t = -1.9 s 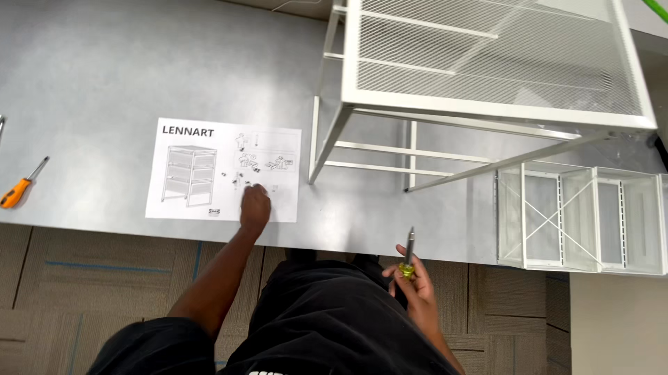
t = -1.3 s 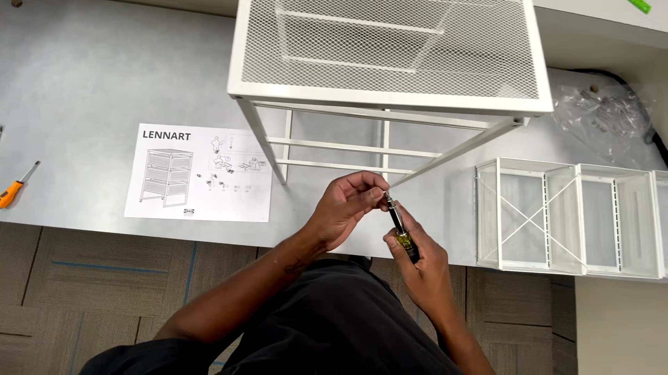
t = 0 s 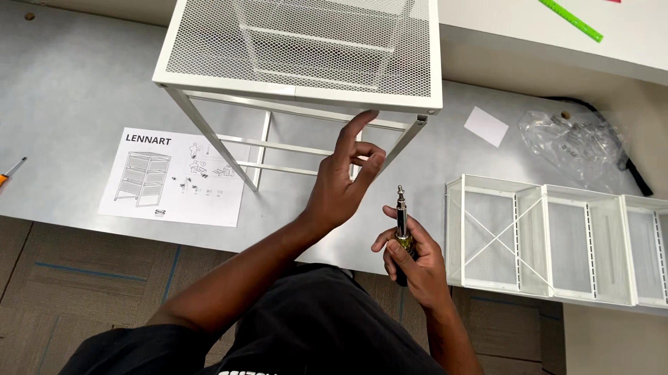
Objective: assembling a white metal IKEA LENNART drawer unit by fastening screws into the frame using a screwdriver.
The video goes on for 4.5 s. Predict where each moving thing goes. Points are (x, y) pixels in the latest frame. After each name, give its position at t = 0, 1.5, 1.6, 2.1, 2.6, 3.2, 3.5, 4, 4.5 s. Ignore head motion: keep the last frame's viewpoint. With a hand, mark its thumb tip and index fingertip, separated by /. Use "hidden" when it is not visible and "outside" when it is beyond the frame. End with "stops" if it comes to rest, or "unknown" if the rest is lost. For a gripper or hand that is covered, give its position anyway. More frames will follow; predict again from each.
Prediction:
white metal frame with mesh top: (308, 54) (278, 39) (280, 41) (285, 46) (291, 49) (296, 46) (301, 52) stops
black and yellow-green screwdriver: (403, 240) (369, 169) (369, 168) (384, 178) (389, 179) (393, 183) (401, 190) (410, 194) (406, 194)
small metal screw: (401, 190) (377, 105) (377, 105) (388, 111) (385, 113) (392, 115) (402, 121) (411, 126) (412, 126)
left hand: (378, 155)/(370, 113) (359, 97)/(364, 94) (361, 96)/(366, 96) (366, 105)/(373, 106) (365, 107)/(377, 107) (371, 110)/(384, 111) (378, 116)/(388, 113) (385, 119)/(395, 116) (387, 121)/(396, 119)
right hand: (391, 240)/(387, 209) (363, 168)/(359, 146) (361, 167)/(358, 146) (376, 182)/(384, 179) (386, 189)/(407, 186) (386, 194)/(407, 174) (391, 209)/(413, 186) (399, 222)/(417, 201) (397, 219)/(408, 198)

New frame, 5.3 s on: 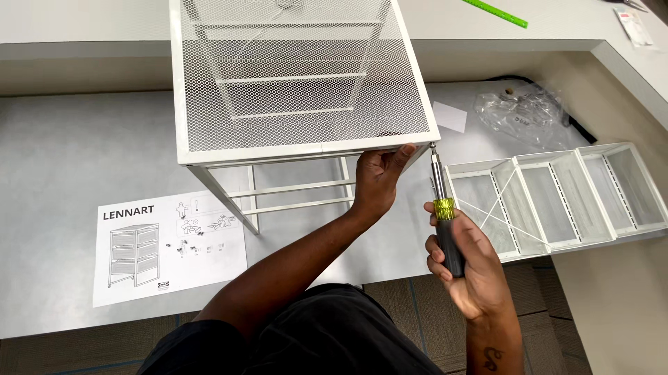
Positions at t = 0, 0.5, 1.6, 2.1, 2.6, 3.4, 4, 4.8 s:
right hand: (454, 222)/(435, 213) (458, 223)/(443, 212) (440, 236)/(453, 220) (441, 234)/(455, 220) (446, 229)/(454, 218) (432, 234)/(448, 217) (458, 222)/(450, 218) (445, 225)/(434, 224)

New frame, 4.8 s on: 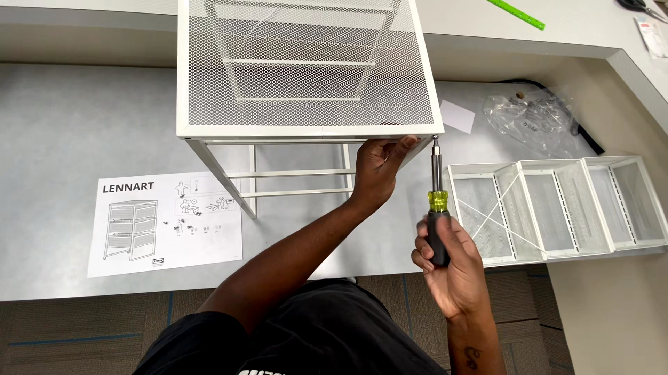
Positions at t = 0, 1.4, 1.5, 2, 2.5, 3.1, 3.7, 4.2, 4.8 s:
white metal frame with mesh top: (305, 78) (305, 78) (303, 78) (308, 78) (313, 80) (322, 104) (324, 87) (339, 85) (371, 93)
black and yellow-green screwdriver: (438, 201) (441, 201) (441, 200) (443, 201) (451, 195) (427, 211) (374, 233) (339, 242) (311, 254)
small metal screw: (435, 138) (433, 139) (432, 138) (434, 137) (423, 131) (359, 109) (359, 109) (359, 109) hidden
left hand: (410, 139)/(418, 140) (411, 140)/(419, 140) (410, 139)/(418, 140) (415, 139)/(424, 141) (418, 137)/(428, 135) (405, 149)/(414, 143) (317, 203)/(320, 192) (242, 192)/(229, 176) (262, 218)/(259, 203)
right hand: (439, 221)/(428, 219) (439, 230)/(439, 225) (456, 219)/(434, 220) (460, 216)/(424, 220) (449, 223)/(454, 220) (439, 227)/(416, 219) (377, 243)/(368, 242) (330, 255)/(330, 255) (304, 267)/(306, 267)

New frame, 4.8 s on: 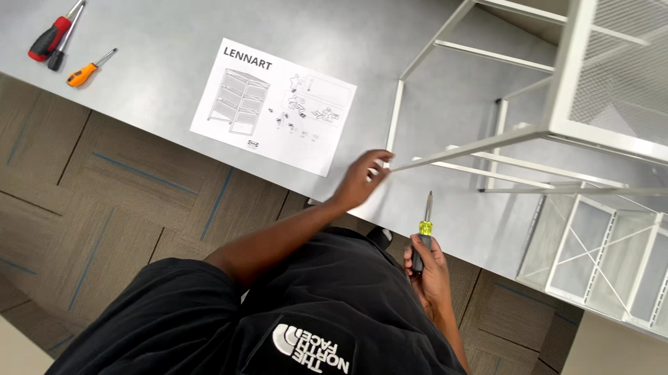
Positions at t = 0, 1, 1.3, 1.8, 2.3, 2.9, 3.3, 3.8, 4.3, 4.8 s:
white metal frame with mesh top: (590, 89) (580, 113) (580, 113) (580, 113) (580, 113) (580, 113) (580, 113) (580, 113) (580, 113) (610, 89)
black and yellow-green screwdriver: (426, 229) (421, 240) (409, 226) (412, 207) (421, 207) (424, 206) (420, 206) (418, 212) (456, 223) (490, 219)
small metal screw: hidden hidden hidden (393, 163) (399, 159) (404, 155) (409, 157) (429, 159) (485, 169) (525, 142)
left hand: (390, 169)/(393, 153) (293, 129)/(295, 122) (329, 132)/(331, 128) (386, 159)/(394, 157) (394, 157)/(400, 155) (400, 152)/(406, 150) (407, 150)/(413, 150) (431, 153)/(438, 154) (493, 133)/(511, 103) (525, 128)/(531, 130)
right hand: (414, 239)/(413, 237) (408, 248)/(410, 248) (396, 235)/(402, 232) (403, 215)/(416, 206) (418, 218)/(428, 204) (413, 214)/(428, 201) (406, 218)/(420, 206) (422, 222)/(400, 207) (455, 234)/(438, 211) (484, 229)/(470, 207)

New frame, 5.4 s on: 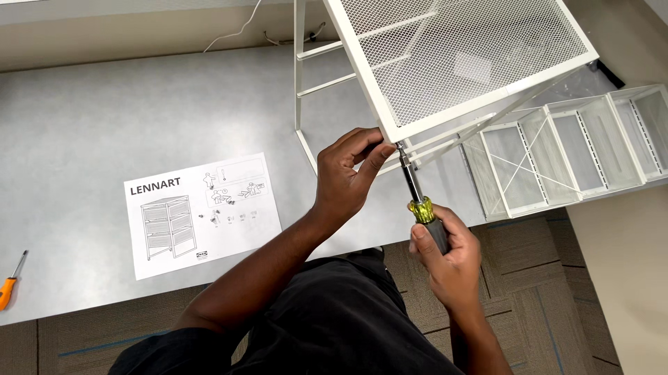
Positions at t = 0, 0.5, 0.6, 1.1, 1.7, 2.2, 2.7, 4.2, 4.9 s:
black and yellow-green screwdriver: (422, 210) (452, 225) (456, 227) (461, 224) (454, 227) stops
small metal screw: (400, 146) (416, 157) (419, 159) (424, 158) (424, 160) (424, 156) stops
left hand: (387, 145)/(393, 141) (406, 155)/(409, 156) (409, 158)/(414, 153) (412, 159)/(417, 153) (414, 162)/(416, 155) (412, 159)/(417, 152) (408, 157)/(413, 149) (408, 159)/(414, 149) (408, 159)/(411, 154)
right hand: (414, 225)/(412, 208) (442, 251)/(480, 241) (447, 255)/(480, 242) (469, 257)/(479, 242) (472, 255)/(451, 246) (454, 264)/(469, 247) (470, 253)/(463, 247) (470, 254)/(456, 248) (463, 260)/(471, 242)

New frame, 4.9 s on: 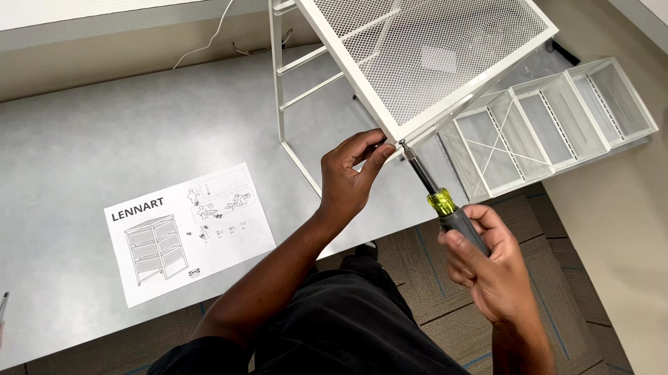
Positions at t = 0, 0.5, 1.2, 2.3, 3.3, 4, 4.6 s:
white metal frame with mesh top: (415, 50) (418, 49) (415, 49) (413, 52) (409, 53) (404, 59) (390, 61)
black and yellow-green screwdriver: (441, 203) (439, 204) (437, 201) (439, 206) (433, 213) (417, 206) (489, 154)
left hand: (389, 147)/(391, 142) (389, 147)/(393, 140) (388, 146)/(392, 136) (393, 148)/(394, 145) outside outside/(319, 5) (287, 52)/(316, 68)
right hand: (452, 238)/(458, 220) (472, 215)/(430, 227) (459, 225)/(443, 223) (440, 241)/(449, 217) (451, 234)/(417, 229) (410, 220)/(394, 212) (484, 161)/(467, 157)

